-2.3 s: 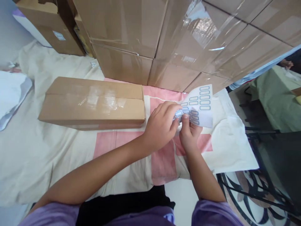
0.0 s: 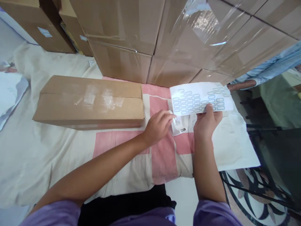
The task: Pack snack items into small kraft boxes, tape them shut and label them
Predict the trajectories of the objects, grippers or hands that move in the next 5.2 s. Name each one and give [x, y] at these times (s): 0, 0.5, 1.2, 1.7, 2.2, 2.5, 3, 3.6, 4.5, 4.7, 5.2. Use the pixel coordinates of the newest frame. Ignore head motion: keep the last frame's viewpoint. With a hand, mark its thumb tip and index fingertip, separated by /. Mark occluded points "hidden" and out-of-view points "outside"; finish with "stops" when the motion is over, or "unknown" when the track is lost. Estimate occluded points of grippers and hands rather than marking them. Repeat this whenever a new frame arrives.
taped kraft box: [92, 102] [92, 102] [92, 102] [92, 102] [92, 102] [88, 99] [108, 104] [111, 106] [108, 102] [107, 101] [110, 102]
sheet of label stickers: [201, 99] [189, 101] [182, 97] [181, 102] stops
small label sticker: [177, 119] [165, 111] [165, 112] [169, 113] [193, 112] [168, 107] [140, 123] [140, 125] [139, 123] stops
left hand: [171, 120]/[176, 117] [164, 110]/[165, 109] [164, 110]/[162, 103] [166, 114]/[168, 107] [185, 122]/[195, 112] [144, 91]/[138, 92] [144, 98]/[139, 103] stops
right hand: [207, 104]/[207, 101] [193, 109]/[200, 109] [185, 102]/[185, 106] [176, 116]/[177, 105] [187, 113]/[188, 113] [172, 107]/[171, 110] [143, 122]/[145, 121] [140, 128]/[142, 123] [138, 124]/[142, 123] [139, 124]/[141, 123] [140, 122]/[142, 123]

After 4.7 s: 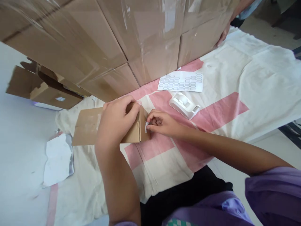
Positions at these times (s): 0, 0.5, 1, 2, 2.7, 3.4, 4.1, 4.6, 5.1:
taped kraft box: [112, 125] [114, 124] [114, 126] [115, 125] [113, 125] [110, 125] [107, 125] [110, 118] [110, 124]
left hand: [139, 105]/[138, 112] [138, 105]/[138, 112] [139, 104]/[138, 112] [140, 103]/[140, 109] [138, 103]/[141, 108] [138, 101]/[139, 112] [140, 99]/[137, 112] [142, 97]/[138, 106] [140, 99]/[137, 110]
right hand: [147, 128]/[149, 126] [148, 126]/[150, 126] [149, 128]/[151, 125] [150, 124]/[150, 121] [152, 125]/[150, 123] [152, 123]/[151, 122] [149, 121]/[151, 123] stops

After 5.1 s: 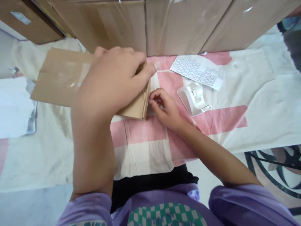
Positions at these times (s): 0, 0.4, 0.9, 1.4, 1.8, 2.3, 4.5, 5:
taped kraft box: [92, 83] [92, 84] [89, 83] [89, 87] [91, 88] [93, 89] hidden outside
left hand: [151, 60]/[140, 78] [152, 60]/[139, 79] [151, 61]/[144, 76] [153, 60]/[145, 76] [153, 62]/[146, 77] [152, 63]/[146, 75] [143, 68]/[139, 68] [140, 71]/[143, 72]

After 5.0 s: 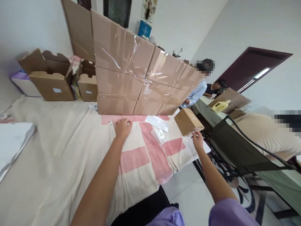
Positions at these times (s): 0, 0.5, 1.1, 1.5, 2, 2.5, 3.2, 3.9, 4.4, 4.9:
left hand: [129, 123]/[130, 123] [129, 123]/[129, 124] [129, 123]/[129, 124] [129, 123]/[130, 124] [129, 123]/[130, 124] [130, 123]/[129, 125] [129, 123]/[128, 124] [132, 122]/[128, 122] [117, 136]/[115, 134] [94, 134]/[96, 135]
right hand: [193, 131]/[192, 134] [193, 132]/[193, 134] [195, 133]/[201, 132] [199, 138]/[198, 138] [195, 134]/[195, 132] [193, 132]/[192, 133] [193, 129]/[194, 130] [187, 140]/[186, 141] [142, 122]/[142, 121] [80, 130]/[74, 138]

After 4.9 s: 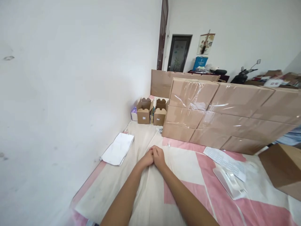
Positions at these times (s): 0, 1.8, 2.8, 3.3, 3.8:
kraft box with notched flaps: [144, 112] [161, 141] [197, 160] [195, 168] outside
purple and white soft pack: [135, 114] [135, 116] [145, 124] [162, 130] [217, 150]
left hand: [160, 154]/[160, 155] [139, 122]/[136, 120] [144, 115]/[141, 113] unknown
right hand: [154, 149]/[149, 153] [173, 158]/[169, 148] [215, 191]/[208, 173] [227, 192]/[216, 176] [254, 215]/[243, 184]

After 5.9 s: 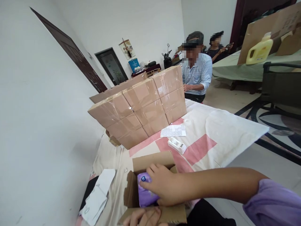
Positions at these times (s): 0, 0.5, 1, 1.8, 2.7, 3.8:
kraft box with notched flaps: hidden hidden [155, 177] [150, 170] [142, 160] [146, 152]
purple and white soft pack: [148, 190] [154, 191] [158, 173] hidden hidden hidden
right hand: [157, 204]/[141, 183] [152, 198]/[155, 188] [177, 189]/[170, 164] [167, 165]/[159, 151] [157, 147]/[153, 142] [162, 141]/[157, 140]

